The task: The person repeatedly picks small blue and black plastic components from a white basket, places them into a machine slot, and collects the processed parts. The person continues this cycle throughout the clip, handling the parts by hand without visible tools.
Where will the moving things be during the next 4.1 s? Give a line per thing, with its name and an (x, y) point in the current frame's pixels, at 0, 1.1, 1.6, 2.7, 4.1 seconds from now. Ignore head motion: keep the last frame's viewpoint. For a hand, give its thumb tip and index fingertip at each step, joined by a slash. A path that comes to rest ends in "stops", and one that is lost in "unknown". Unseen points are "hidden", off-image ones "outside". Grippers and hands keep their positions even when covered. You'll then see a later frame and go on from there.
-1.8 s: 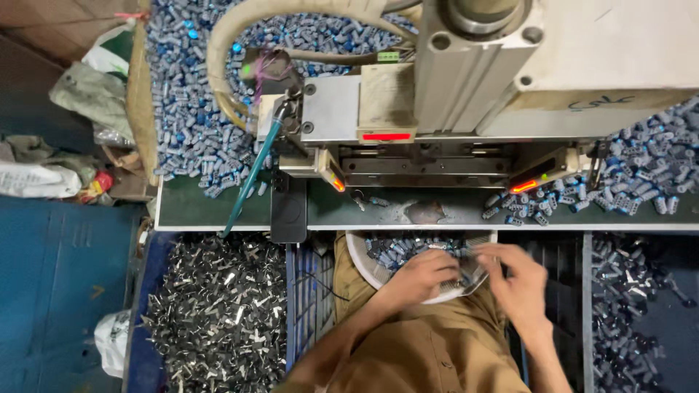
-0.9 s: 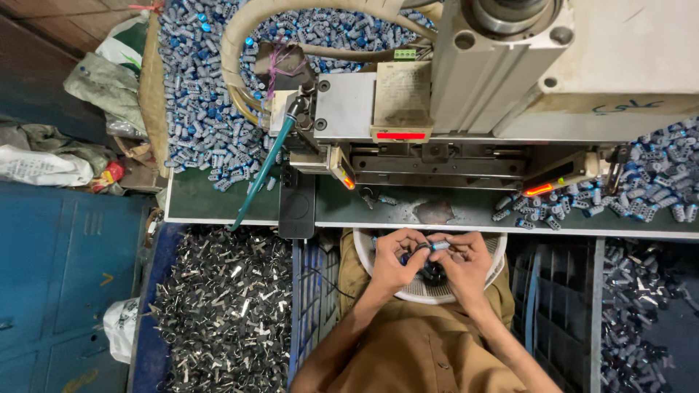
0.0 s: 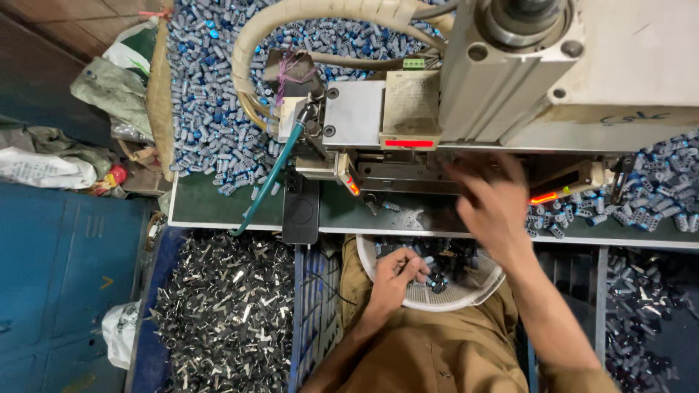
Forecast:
left hand: (416, 259)/(420, 267) (415, 250)/(418, 257) (419, 258)/(415, 252) (345, 269)/(375, 273) (413, 261)/(411, 254)
right hand: (468, 192)/(454, 168) (440, 258)/(441, 233) (433, 256)/(443, 243) (452, 166)/(444, 160) (608, 212)/(617, 193)

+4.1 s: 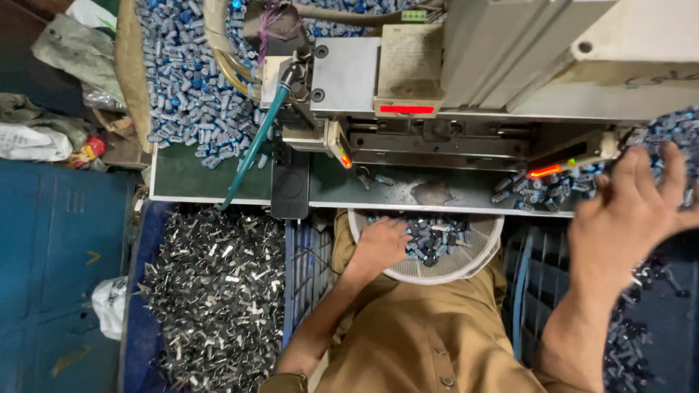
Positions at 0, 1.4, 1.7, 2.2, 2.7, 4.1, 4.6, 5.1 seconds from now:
small blue plastic component: hidden (414, 230) (420, 223) (449, 128) hidden hidden hidden hidden
left hand: (407, 236)/(404, 228) (405, 239)/(401, 233) (393, 244)/(398, 229) (385, 234)/(385, 226) (384, 220)/(388, 233) (399, 235)/(393, 221) (403, 234)/(401, 228) (377, 237)/(386, 245)
right hand: (608, 179)/(619, 159) (416, 237)/(424, 224) (422, 225)/(432, 219) (462, 133)/(463, 125) (449, 150)/(432, 131) (409, 241)/(407, 229) (414, 233)/(426, 226) (451, 154)/(460, 148)

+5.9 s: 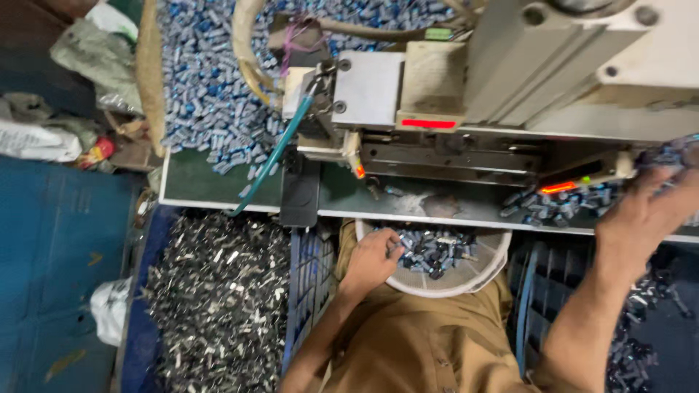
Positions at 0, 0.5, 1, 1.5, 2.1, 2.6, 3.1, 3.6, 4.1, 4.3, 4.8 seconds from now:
small blue plastic component: hidden hidden hidden (445, 250) (466, 232) hidden hidden hidden hidden hidden hidden
small blue plastic component: hidden hidden hidden hidden hidden hidden hidden hidden (431, 248) (438, 243) (473, 218)
left hand: (402, 249)/(397, 240) (445, 247)/(439, 231) (438, 255)/(442, 247) (433, 252)/(433, 241) (428, 259)/(427, 253) (406, 245)/(412, 257) (409, 244)/(409, 251) (411, 241)/(410, 248) (423, 249)/(422, 240) (424, 249)/(421, 245) (378, 257)/(380, 255)
right hand: (660, 174)/(689, 156) (644, 202)/(653, 185) (476, 268)/(481, 260) (443, 250)/(448, 244) (467, 235)/(480, 231) (469, 155)/(464, 152) (633, 199)/(677, 188) (587, 232)/(603, 210) (441, 256)/(435, 245) (436, 249)/(445, 235) (470, 220)/(490, 216)

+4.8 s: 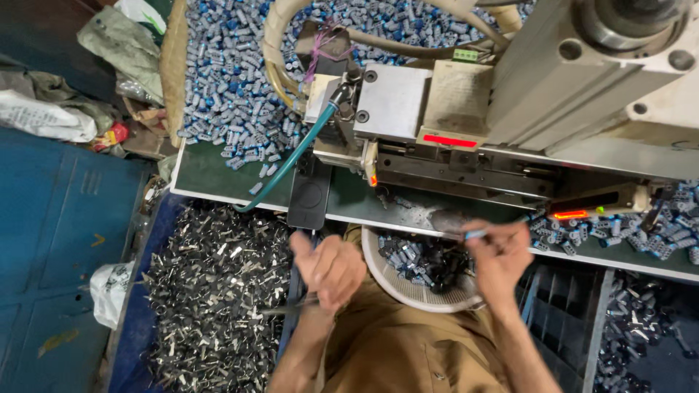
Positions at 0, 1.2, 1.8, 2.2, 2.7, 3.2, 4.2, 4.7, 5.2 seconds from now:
left hand: (379, 268)/(380, 266) (390, 250)/(397, 251) (431, 271)/(430, 265) (422, 290)/(431, 271) (417, 285)/(421, 276) (428, 284)/(433, 267) (326, 285)/(332, 263) (422, 277)/(420, 266) (417, 244)/(416, 235)
right hand: (471, 235)/(491, 232) (672, 223)/outside (670, 249)/(673, 239) (441, 294)/(454, 269) (440, 294)/(444, 281) (435, 284)/(440, 276) (448, 282)/(447, 273) (449, 284)/(455, 262) (432, 263)/(432, 245)

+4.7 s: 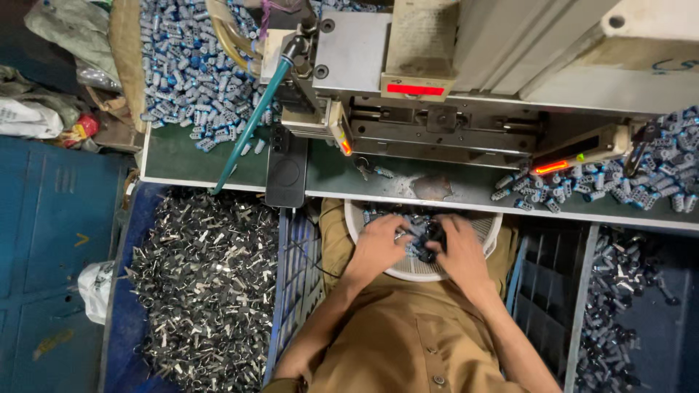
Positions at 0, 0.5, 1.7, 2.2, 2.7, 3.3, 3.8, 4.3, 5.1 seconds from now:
small blue plastic component: hidden hidden (434, 234) (455, 175) (434, 110) hidden hidden hidden hidden
small blue plastic component: hidden hidden hidden hidden hidden hidden (419, 235) (417, 231) (433, 118)
left hand: (409, 237)/(406, 226) (405, 206)/(403, 197) (427, 236)/(423, 232) (396, 234)/(401, 235) (385, 227)/(392, 238) (393, 225)/(397, 235) (406, 237)/(404, 235) (402, 236)/(399, 231) (346, 233)/(361, 233)
right hand: (437, 243)/(442, 221) (421, 225)/(420, 207) (436, 239)/(451, 235) (460, 176)/(472, 167) (462, 149)/(452, 136) (601, 167)/(605, 162) (422, 241)/(423, 224) (419, 233)/(431, 220) (457, 149)/(442, 133)

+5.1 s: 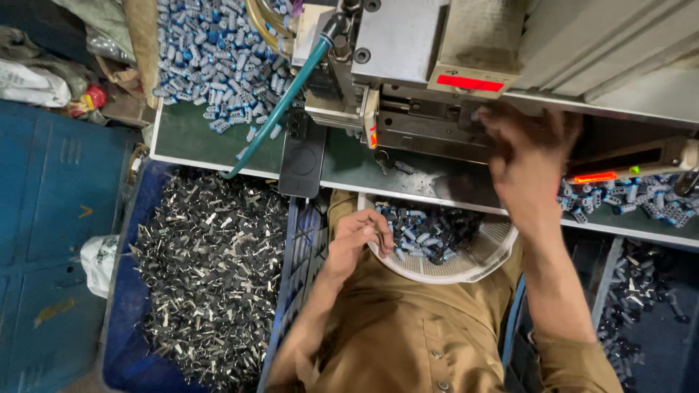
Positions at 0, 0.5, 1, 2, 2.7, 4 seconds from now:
left hand: (368, 229)/(384, 230) (415, 222)/(410, 212) (423, 229)/(425, 220) (416, 222)/(417, 217) (398, 218)/(398, 215) (413, 229)/(409, 225)
right hand: (501, 150)/(488, 131) (666, 174)/(677, 171) (464, 240)/(475, 215) (503, 171)/(517, 167) (460, 200)/(454, 186) (638, 217)/(670, 202)

